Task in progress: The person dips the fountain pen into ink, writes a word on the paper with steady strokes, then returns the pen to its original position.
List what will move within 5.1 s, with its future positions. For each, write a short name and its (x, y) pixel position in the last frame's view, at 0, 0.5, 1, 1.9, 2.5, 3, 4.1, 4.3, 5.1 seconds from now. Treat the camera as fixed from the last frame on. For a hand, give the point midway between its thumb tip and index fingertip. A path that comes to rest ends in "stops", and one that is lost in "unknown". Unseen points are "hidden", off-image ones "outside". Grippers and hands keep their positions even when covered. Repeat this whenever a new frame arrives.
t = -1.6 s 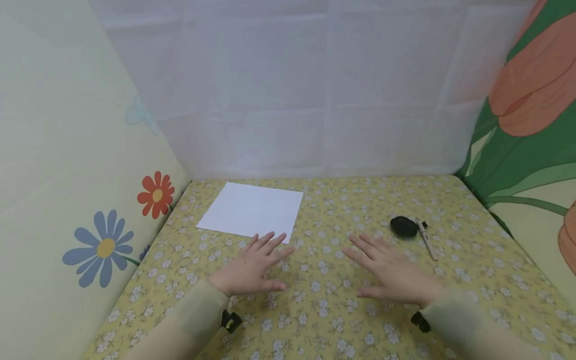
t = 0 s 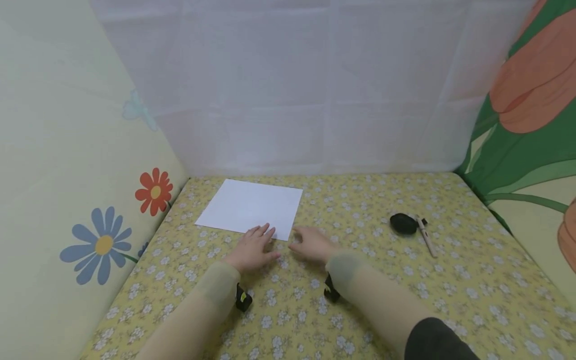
white sheet of paper: (251, 208) (251, 208) (251, 209) (261, 210) (271, 215) (281, 219) (314, 242) (320, 248) (336, 262)
right hand: (280, 235) (279, 224) (276, 226) (283, 235) (299, 240) (314, 242) (357, 264) (365, 270) (389, 285)

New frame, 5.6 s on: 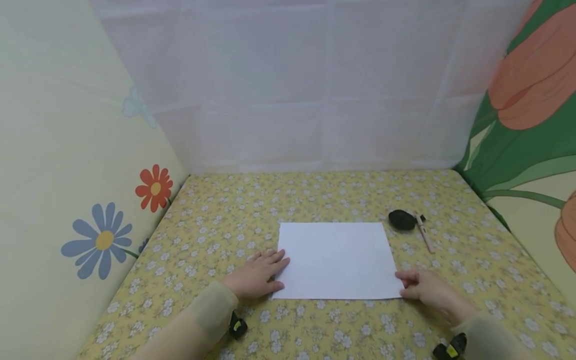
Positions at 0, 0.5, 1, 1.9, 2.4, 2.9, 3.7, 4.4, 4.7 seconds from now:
right hand: (387, 283) (383, 278) (383, 280) (388, 265) (401, 244) (417, 230) stops

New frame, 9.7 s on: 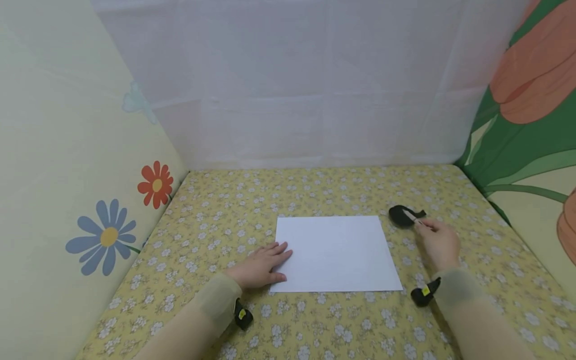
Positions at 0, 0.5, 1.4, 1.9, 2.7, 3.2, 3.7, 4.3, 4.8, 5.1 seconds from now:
pale pink fountain pen: (418, 222) (421, 221) (424, 222) (427, 221) (426, 220) (418, 218) (407, 217) (383, 220) (372, 222) (366, 223)
right hand: (407, 221) (411, 219) (411, 218) (414, 216) (416, 215) (406, 213) (392, 212) (370, 216) (359, 220) (354, 222)

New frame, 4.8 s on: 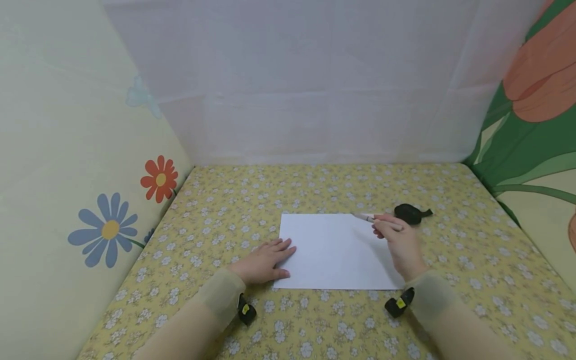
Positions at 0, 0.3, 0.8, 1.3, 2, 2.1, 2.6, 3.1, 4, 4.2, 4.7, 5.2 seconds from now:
pale pink fountain pen: (377, 221) (371, 222) (361, 228) (351, 234) (341, 239) (340, 240) (337, 241) (337, 242) (350, 241) (353, 241) (359, 241) (362, 241)
right hand: (364, 219) (358, 220) (347, 226) (338, 232) (328, 238) (327, 238) (324, 240) (324, 241) (339, 239) (341, 239) (347, 239) (349, 238)

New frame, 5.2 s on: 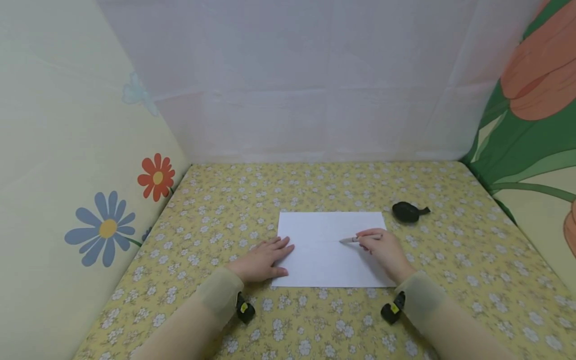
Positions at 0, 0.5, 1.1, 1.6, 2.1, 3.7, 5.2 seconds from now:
pale pink fountain pen: (360, 239) (354, 235) (342, 232) (341, 231) (341, 230) (341, 240) (342, 246)
right hand: (348, 236) (341, 233) (328, 231) (327, 229) (328, 229) (328, 239) (329, 244)

